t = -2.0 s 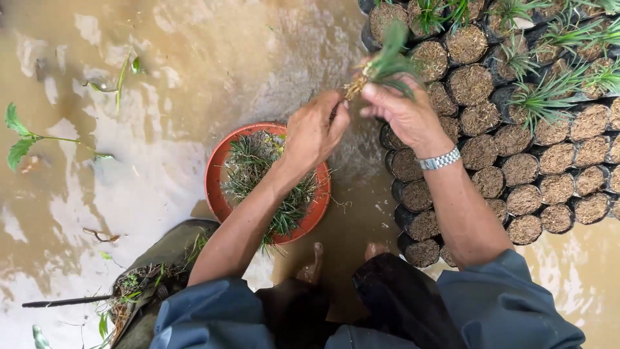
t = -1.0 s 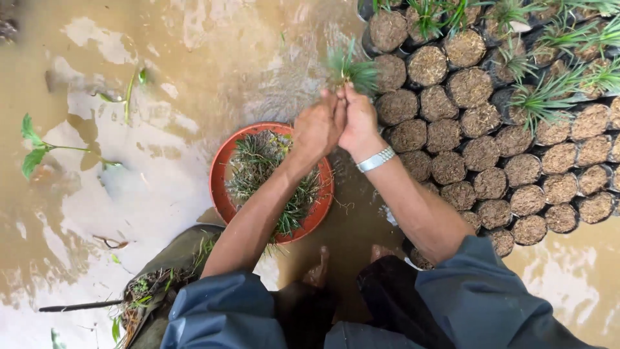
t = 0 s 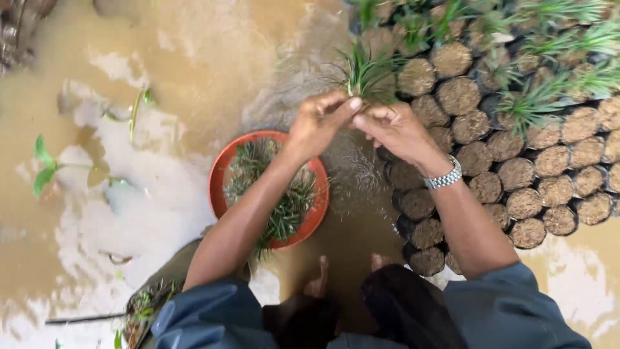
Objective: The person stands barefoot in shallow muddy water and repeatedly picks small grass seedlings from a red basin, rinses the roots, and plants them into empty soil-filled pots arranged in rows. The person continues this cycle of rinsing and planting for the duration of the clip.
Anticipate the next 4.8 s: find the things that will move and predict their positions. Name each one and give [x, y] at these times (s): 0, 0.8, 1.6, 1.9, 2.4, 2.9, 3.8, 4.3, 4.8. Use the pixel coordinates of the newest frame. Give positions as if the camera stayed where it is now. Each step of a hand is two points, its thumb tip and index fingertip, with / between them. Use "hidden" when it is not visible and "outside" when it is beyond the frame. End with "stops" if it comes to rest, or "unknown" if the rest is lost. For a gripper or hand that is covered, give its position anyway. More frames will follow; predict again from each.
grass seedling with long leaves and pale roots: [360, 76] [538, 54] [545, 54] [541, 53] [506, 43] [482, 44] [452, 50] [447, 61] [447, 61]
left hand: [358, 103]/[361, 107] [440, 85]/[450, 42] [427, 53]/[430, 62] [438, 56]/[433, 66] [424, 65]/[419, 71] [422, 68]/[418, 74] [433, 61]/[428, 66] [410, 94]/[416, 80] [326, 162]/[330, 154]
right hand: [358, 121]/[362, 131] [526, 61]/[542, 55] [534, 60]/[548, 59] [526, 60]/[538, 60] [492, 51]/[506, 48] [476, 51]/[485, 49] [476, 66]/[474, 43] [473, 78]/[457, 74] [350, 171]/[350, 178]

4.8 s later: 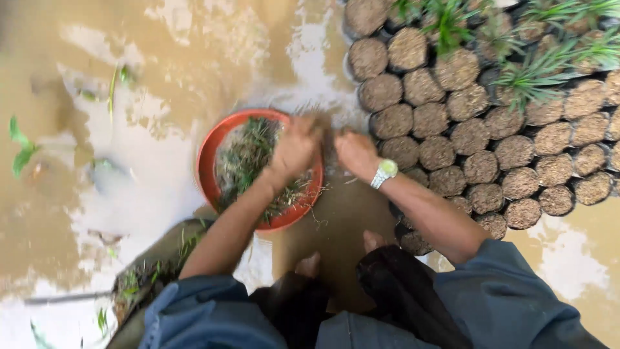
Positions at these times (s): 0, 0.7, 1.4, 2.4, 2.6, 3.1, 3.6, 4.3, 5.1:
dark green grass seedling: hidden hidden [290, 113] [326, 91] [330, 94] [338, 67] [364, 54] [389, 39] [389, 44]
left hand: [320, 139]/[323, 131] [261, 142]/[266, 147] [279, 128]/[279, 137] [318, 119]/[315, 115] [295, 125]/[291, 111] [311, 89]/[310, 82] [345, 87]/[349, 95] [372, 138]/[362, 148] [380, 66]/[384, 59]
right hand: [345, 148]/[344, 157] [290, 159]/[284, 145] [298, 137]/[307, 105] [315, 91]/[323, 96] [314, 102]/[325, 104] [320, 82]/[342, 67] [347, 71]/[349, 84] [397, 53]/[384, 63] [384, 60]/[386, 48]

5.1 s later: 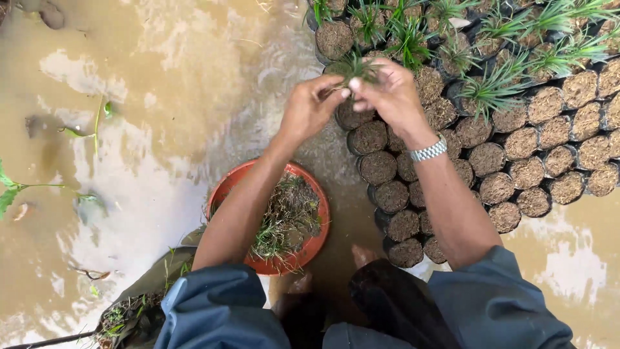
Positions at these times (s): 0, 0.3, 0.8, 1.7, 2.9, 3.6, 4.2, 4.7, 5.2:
dark green grass seedling: [354, 71] [390, 43] [397, 39] [352, 23] [333, 37] [337, 43] [334, 50] stops
left hand: [348, 91]/[351, 85] [354, 53]/[312, 24] [347, 46]/[322, 16] [334, 59]/[333, 58] [331, 46]/[325, 46] [327, 56]/[331, 26] [297, 128]/[295, 112] [265, 124]/[258, 108] [252, 145]/[260, 141]
right hand: [350, 86]/[351, 75] [385, 48]/[390, 40] [395, 42]/[400, 40] [352, 31]/[356, 27] [355, 25]/[355, 20] [366, 33]/[346, 46] [307, 158]/[320, 161] [285, 173]/[277, 183] [281, 168]/[281, 170]

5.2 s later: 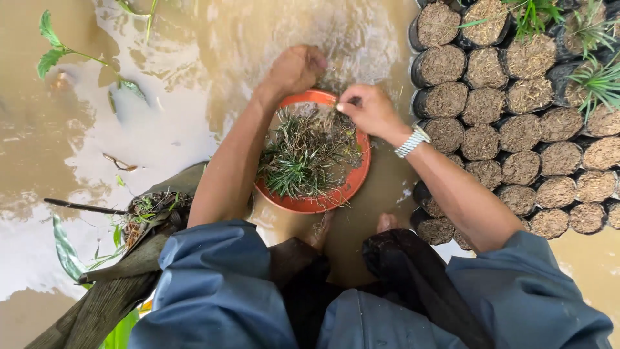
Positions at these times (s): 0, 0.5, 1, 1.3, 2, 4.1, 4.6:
tiny grass seedling: [320, 66] [362, 60] [362, 49] [361, 48] [517, 31] [525, 29] [520, 14]
left hand: [314, 75]/[324, 72] [355, 61]/[352, 63] [313, 57]/[314, 48] [331, 56]/[346, 27] [457, 33]/[465, 18] [500, 44]/[458, 56] [492, 60]/[462, 53]
right hand: [339, 107]/[339, 110] [360, 73]/[375, 39] [362, 50]/[367, 47] [368, 49]/[369, 41] [531, 27]/[534, 28] [559, 19]/[570, 17] [525, 21]/[543, 13]

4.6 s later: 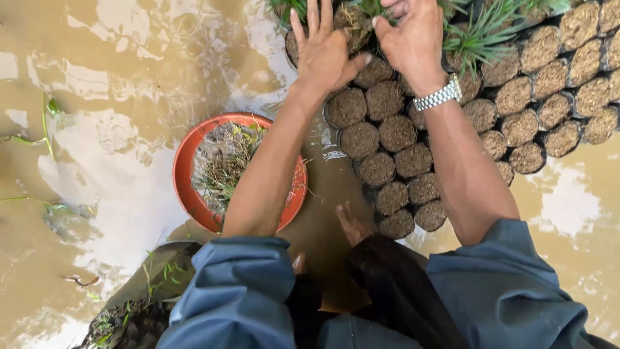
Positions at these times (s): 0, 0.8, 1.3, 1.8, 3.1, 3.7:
tiny grass seedling: [366, 14] [348, 23] [347, 23] stops
left hand: [371, 56]/[343, 59] [343, 33]/[344, 28] [342, 41]/outside [339, 53]/[322, 14] [218, 118]/[221, 121] [199, 102]/[218, 108]
right hand: [376, 17]/[385, 6] [361, 21]/outside [366, 14]/[357, 1] [240, 133]/[229, 130] [269, 187]/[269, 172] [236, 144]/[256, 149]

